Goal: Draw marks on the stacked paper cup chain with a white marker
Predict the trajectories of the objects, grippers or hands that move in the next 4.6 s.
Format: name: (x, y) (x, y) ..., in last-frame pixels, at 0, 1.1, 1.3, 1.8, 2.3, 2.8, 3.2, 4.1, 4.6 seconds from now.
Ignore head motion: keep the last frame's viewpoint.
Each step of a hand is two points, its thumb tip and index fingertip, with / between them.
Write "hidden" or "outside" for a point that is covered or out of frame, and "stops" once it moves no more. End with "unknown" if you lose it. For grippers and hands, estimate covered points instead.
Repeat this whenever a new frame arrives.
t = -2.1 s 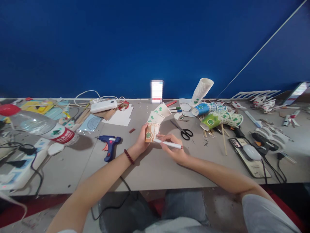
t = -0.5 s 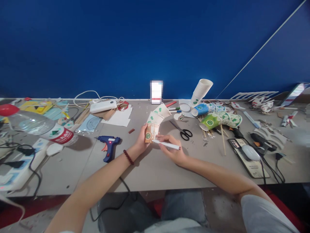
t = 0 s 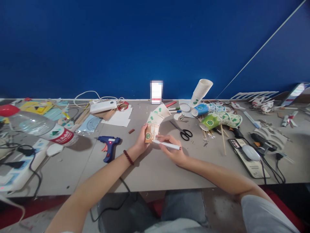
right hand: (159, 145)/(160, 143) (160, 143)/(161, 141) (160, 144)/(161, 142) (160, 142)/(161, 140) (161, 141)/(162, 140) (161, 141)/(162, 140) (161, 141)/(162, 140) (162, 142)/(163, 141) (163, 139)/(164, 137)

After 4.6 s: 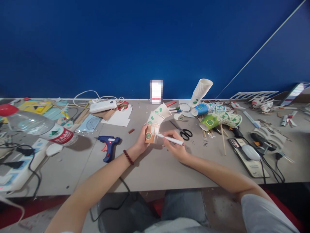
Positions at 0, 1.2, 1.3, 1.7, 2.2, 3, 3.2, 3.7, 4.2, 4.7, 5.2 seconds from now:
right hand: (163, 138)/(164, 137) (165, 133)/(166, 133) (164, 134)/(166, 134) (165, 132)/(167, 133) (164, 135)/(166, 135) (164, 135)/(166, 135) (163, 137)/(165, 139) (164, 136)/(165, 138) (163, 137)/(165, 140) (164, 137)/(165, 138) (165, 134)/(166, 134)

